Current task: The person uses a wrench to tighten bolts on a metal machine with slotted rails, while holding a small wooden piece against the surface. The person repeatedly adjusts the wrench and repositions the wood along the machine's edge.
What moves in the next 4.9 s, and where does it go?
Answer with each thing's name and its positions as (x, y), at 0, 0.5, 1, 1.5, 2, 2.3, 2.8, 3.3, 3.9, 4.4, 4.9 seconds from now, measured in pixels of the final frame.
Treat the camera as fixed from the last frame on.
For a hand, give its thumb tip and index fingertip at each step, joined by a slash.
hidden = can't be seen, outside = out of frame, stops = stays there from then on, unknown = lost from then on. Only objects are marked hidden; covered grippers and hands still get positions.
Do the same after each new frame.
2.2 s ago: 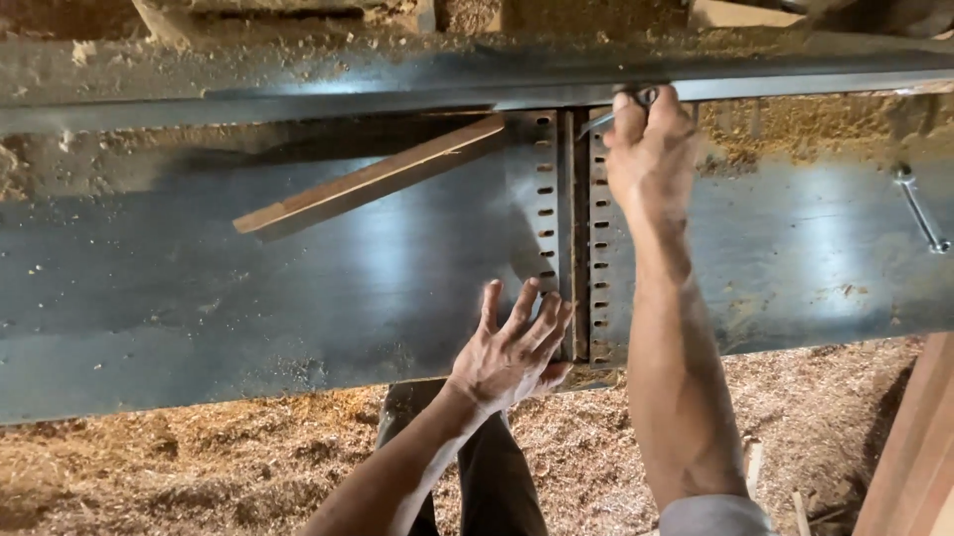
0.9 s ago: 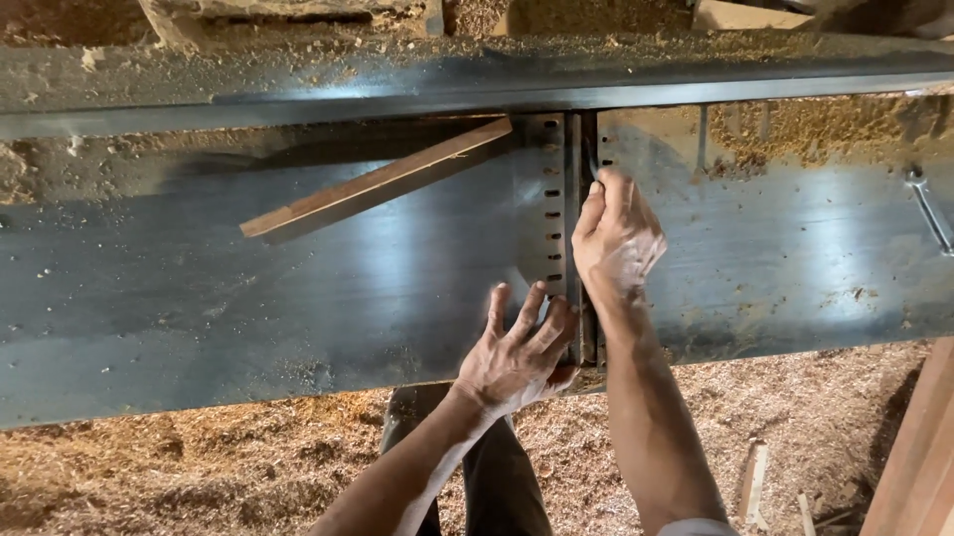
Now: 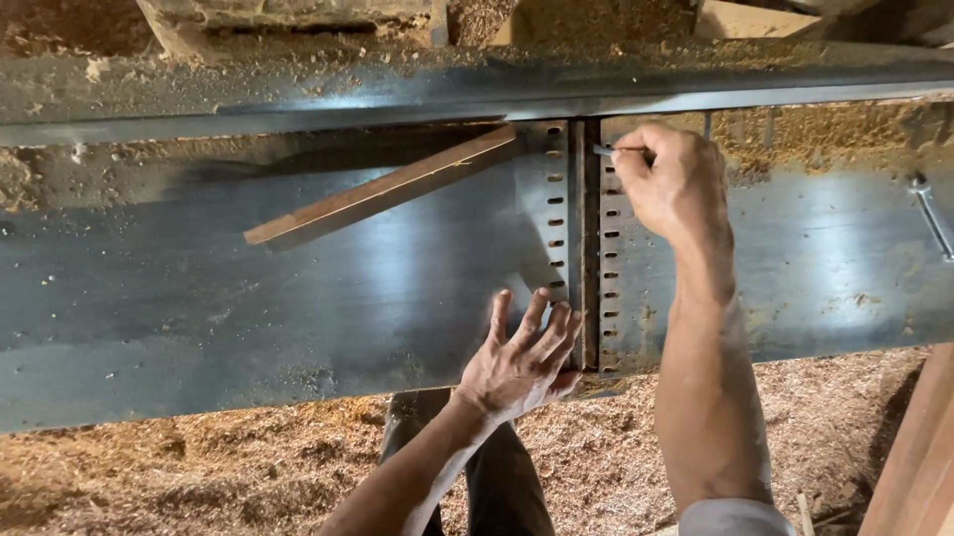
small dark combination wrench: (623, 152) (673, 188) (595, 383) (597, 379) (613, 381) (612, 379) (672, 338) (677, 222) (671, 218) (671, 199) (622, 170)
left hand: (577, 365)/(577, 315) (576, 366)/(578, 315) (560, 382)/(574, 317) (558, 270)/(561, 215) (575, 278)/(586, 209) (577, 276)/(585, 208) (568, 274)/(584, 217) (573, 270)/(583, 216) (567, 264)/(584, 213) stops
right hand: (623, 158)/(615, 153) (694, 176)/(698, 199) (580, 378)/(588, 377) (575, 363)/(594, 364) (590, 363)/(602, 369) (589, 363)/(601, 368) (662, 333)/(647, 328) (694, 220)/(682, 218) (673, 215)/(676, 217) (658, 191)/(659, 189) (619, 162)/(621, 162)

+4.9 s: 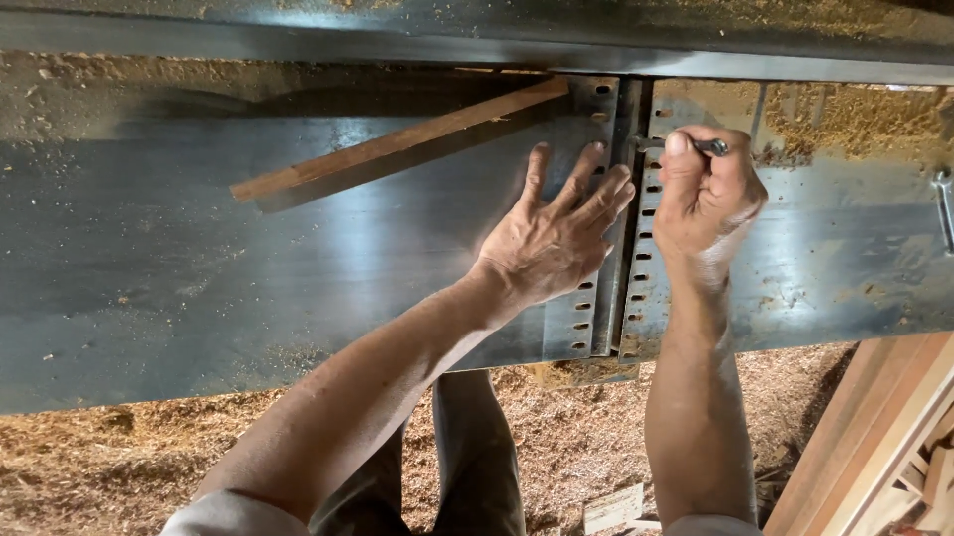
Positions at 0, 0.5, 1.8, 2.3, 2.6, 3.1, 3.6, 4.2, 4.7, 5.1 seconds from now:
small dark combination wrench: (683, 144) (680, 143) (692, 153) (691, 150) (679, 151) (666, 321) (646, 319) (653, 324) (651, 322) (677, 321)
left hand: (600, 245)/(627, 185) (601, 244)/(626, 186) (600, 245)/(625, 187) (599, 247)/(625, 188) (599, 245)/(624, 189) (616, 263)/(630, 185) (628, 268)/(641, 180) stops
right hand: (682, 135)/(681, 134) (681, 136)/(679, 138) (697, 148)/(694, 148) (696, 144)/(691, 141) (678, 143)/(675, 149) (668, 319)/(667, 314) (649, 320)/(650, 313) (662, 325)/(658, 320) (657, 323)/(653, 319) (685, 319)/(680, 323)

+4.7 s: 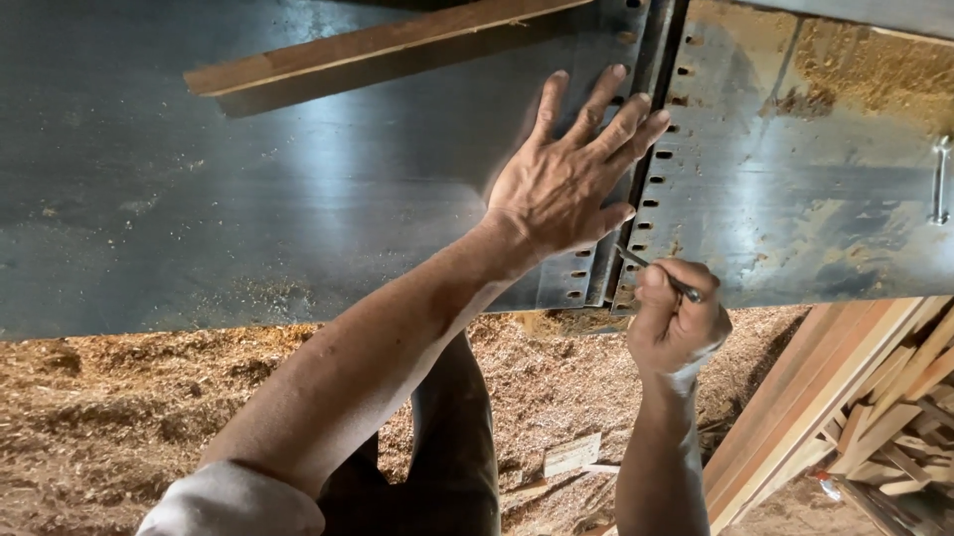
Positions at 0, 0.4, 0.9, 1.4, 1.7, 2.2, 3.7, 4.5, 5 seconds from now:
small dark combination wrench: (657, 271) (681, 273) (649, 288) (658, 276) (660, 278) (665, 281) (652, 265) (723, 62) (723, 54)
left hand: (636, 213)/(668, 115) (634, 215)/(659, 120) (636, 210)/(654, 121) (634, 209)/(660, 115) (637, 212)/(667, 111) (635, 210)/(668, 110) (635, 216)/(671, 112) (640, 186)/(660, 114) (640, 188)/(659, 114)
right hand: (664, 273)/(659, 269) (690, 270)/(685, 274) (653, 293)/(657, 288) (660, 275)/(661, 274) (668, 282)/(667, 279) (670, 280)/(667, 276) (657, 261)/(654, 258) (741, 56)/(731, 60) (740, 51)/(722, 47)

